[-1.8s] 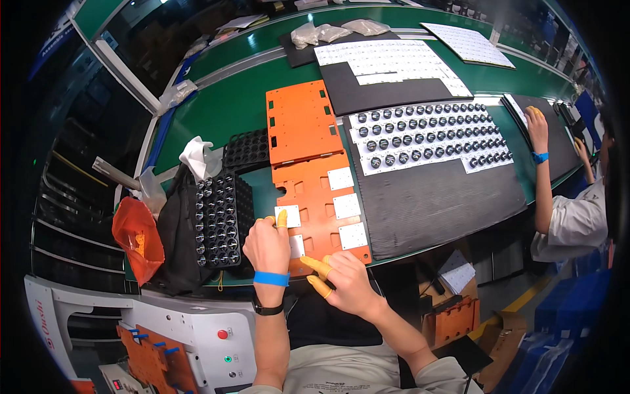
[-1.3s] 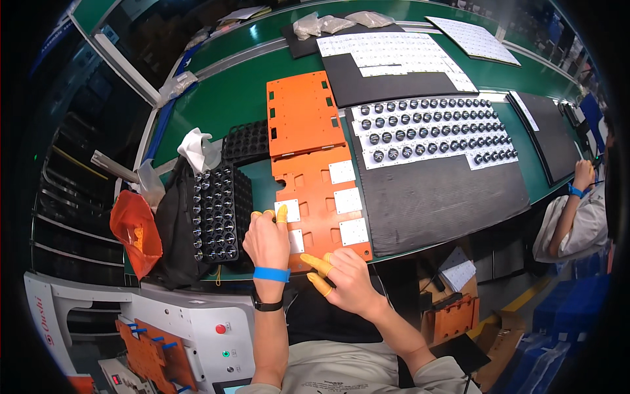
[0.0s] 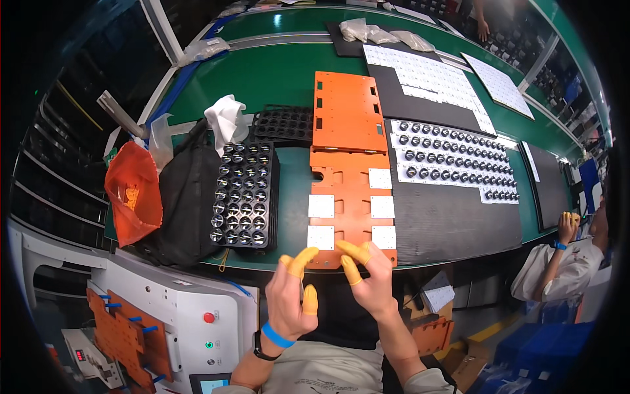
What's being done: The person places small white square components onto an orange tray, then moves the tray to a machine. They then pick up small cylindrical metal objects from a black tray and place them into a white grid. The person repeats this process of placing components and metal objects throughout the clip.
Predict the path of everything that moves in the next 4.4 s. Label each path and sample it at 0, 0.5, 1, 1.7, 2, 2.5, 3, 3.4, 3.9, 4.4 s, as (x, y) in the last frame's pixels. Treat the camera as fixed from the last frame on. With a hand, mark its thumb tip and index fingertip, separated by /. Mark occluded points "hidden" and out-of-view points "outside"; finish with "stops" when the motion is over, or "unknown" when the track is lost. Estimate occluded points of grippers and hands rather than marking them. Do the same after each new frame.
white square plate: hidden (305, 305) (294, 304) (274, 289) (289, 297) (295, 295) (299, 284) (321, 283) (349, 258) (353, 229)
small round black and silver lens: hidden hidden (246, 156) (294, 286) (303, 289) (305, 293) (305, 287) (320, 279) (348, 255) hidden
left hand: (318, 285)/(311, 251) (320, 309)/(316, 281) (296, 302)/(297, 274) (302, 311)/(278, 258) (316, 311)/(296, 266) (319, 315)/(299, 263) (307, 302)/(306, 258) (290, 271)/(343, 250) (354, 271)/(342, 238) (353, 221)/(334, 218)
right hand: (339, 261)/(340, 245) (250, 170)/(255, 153) (243, 164)/(256, 153) (297, 299)/(293, 275) (311, 301)/(297, 279) (316, 306)/(301, 282) (315, 300)/(305, 276) (322, 285)/(320, 262) (354, 264)/(355, 241) (363, 249)/(386, 217)

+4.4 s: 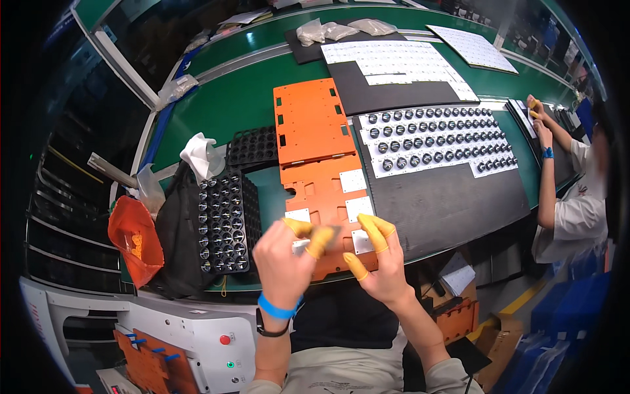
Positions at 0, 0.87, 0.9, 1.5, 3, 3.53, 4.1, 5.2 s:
orange hinged fixture tray: (325, 205) (325, 205) (325, 205) (325, 205) (325, 205) (325, 205) (335, 196) (335, 201)
white square plate: (327, 239) (295, 186) (294, 186) (292, 189) stops
left hand: (325, 231)/(308, 232) (282, 186)/(275, 191) (282, 186)/(275, 191) (285, 185)/(272, 192) (283, 196)/(280, 202) (319, 215)/(293, 197) (334, 219)/(304, 201) (354, 211)/(312, 185)
right hand: (345, 256)/(359, 221) (334, 262)/(341, 229) (334, 262)/(341, 229) (335, 263)/(342, 230) (335, 261)/(340, 233) (344, 254)/(345, 227) (328, 126)/(353, 105) (329, 94)/(349, 78)

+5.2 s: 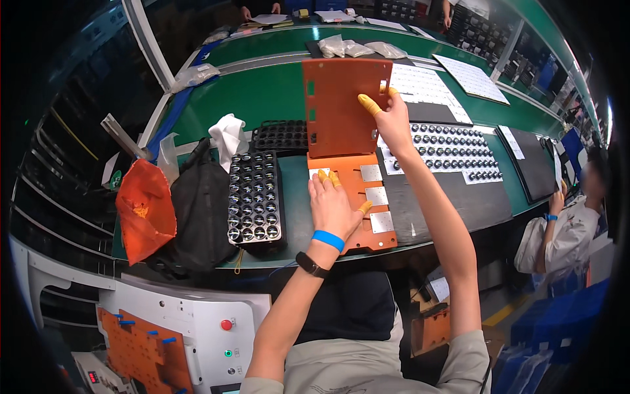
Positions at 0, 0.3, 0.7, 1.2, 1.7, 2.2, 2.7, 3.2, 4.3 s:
orange hinged fixture tray: (348, 192) (346, 198) (348, 202) (346, 202) (346, 202) (346, 202) (345, 200) (369, 212) (125, 384)
left hand: (365, 202)/(329, 176) (380, 230)/(347, 209) (337, 280)/(340, 267) (322, 274)/(319, 264) (334, 271)/(309, 246) (333, 268)/(308, 246) (338, 256)/(318, 245) (375, 265)/(340, 260) (160, 391)/(154, 391)
right hand: (360, 99)/(374, 89) (384, 167)/(383, 155) (382, 238)/(368, 217) (370, 250)/(364, 219) (371, 253)/(365, 220) (376, 252)/(377, 216) (395, 215)/(394, 200) (433, 217)/(419, 209) (121, 333)/(124, 333)

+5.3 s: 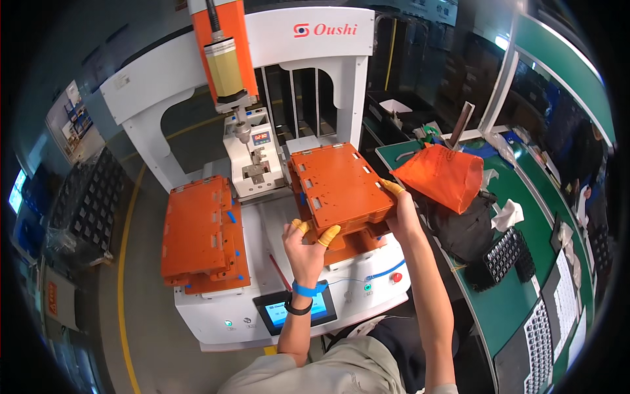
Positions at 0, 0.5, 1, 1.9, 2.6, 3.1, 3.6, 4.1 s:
orange hinged fixture tray: (340, 187) (351, 193) (351, 193) (351, 193) (351, 193) (351, 193) (351, 193) hidden
orange hinged fixture tray: (196, 229) (196, 229) (196, 229) (196, 226) (180, 216) (174, 251) (392, 268) (469, 346)
left hand: (336, 228)/(322, 224) (331, 239)/(297, 220) (293, 248)/(285, 240) (187, 251)/(204, 273) (151, 220)/(157, 212) (158, 308)/(157, 283) (289, 288)/(320, 268) (415, 314)/(433, 317)
right hand: (387, 183)/(377, 180) (386, 274)/(390, 259) (357, 313)/(364, 291) (361, 312)/(364, 293) (360, 313)/(370, 292) (381, 313)/(385, 297) (400, 352)/(420, 326) (452, 375)/(460, 365)

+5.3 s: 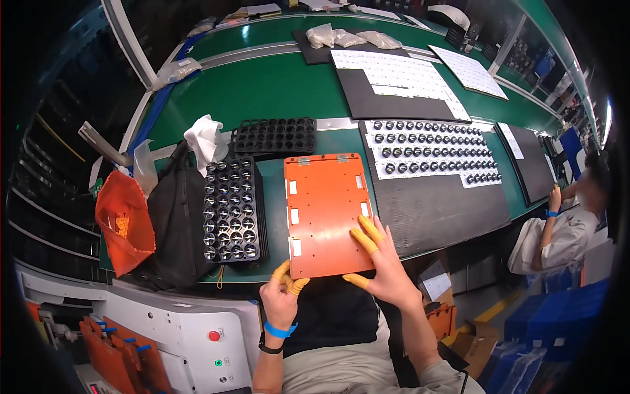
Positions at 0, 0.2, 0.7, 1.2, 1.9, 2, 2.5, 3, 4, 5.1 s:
white square plate with round lens: hidden hidden hidden (355, 180) (355, 181) (353, 180) (355, 182) (411, 162) (450, 190) (460, 180)
white square plate with round lens: hidden hidden hidden (358, 207) (358, 207) (358, 207) (357, 208) (366, 211) (381, 216) (381, 216)
right hand: (347, 278)/(355, 229) (341, 271)/(350, 231) (353, 261)/(348, 242) (338, 117)/(341, 117) (360, 178)/(372, 184) (359, 178)/(370, 185) (361, 177)/(371, 185) (408, 166)/(422, 175) (448, 194)/(452, 183) (451, 185)/(454, 172)

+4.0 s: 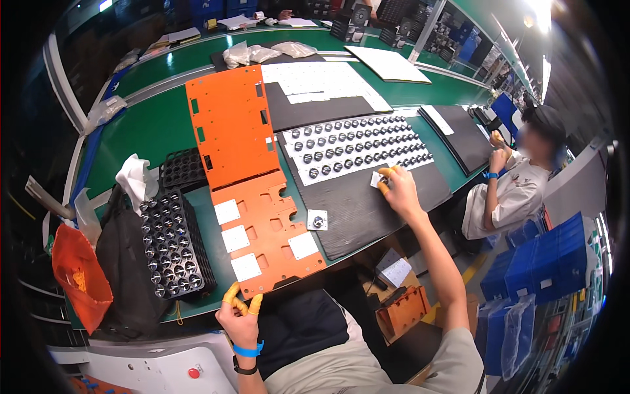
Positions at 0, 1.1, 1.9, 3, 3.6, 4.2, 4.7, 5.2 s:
white square plate with round lens: (380, 180) (387, 169) hidden (391, 167) (391, 167) (391, 167) hidden hidden
white square plate with round lens: (317, 220) (317, 220) (382, 182) (381, 171) (381, 171) (381, 171) hidden hidden
white square plate with round lens: (302, 246) (302, 246) (302, 246) (302, 246) (333, 222) (364, 206) (375, 185) (376, 175)
right hand: (380, 185)/(381, 173) (380, 176)/(381, 162) (387, 186)/(385, 174) (349, 204)/(352, 199) (325, 226)/(336, 225) (376, 197)/(375, 190) (377, 188)/(380, 178) (375, 178)/(379, 168)

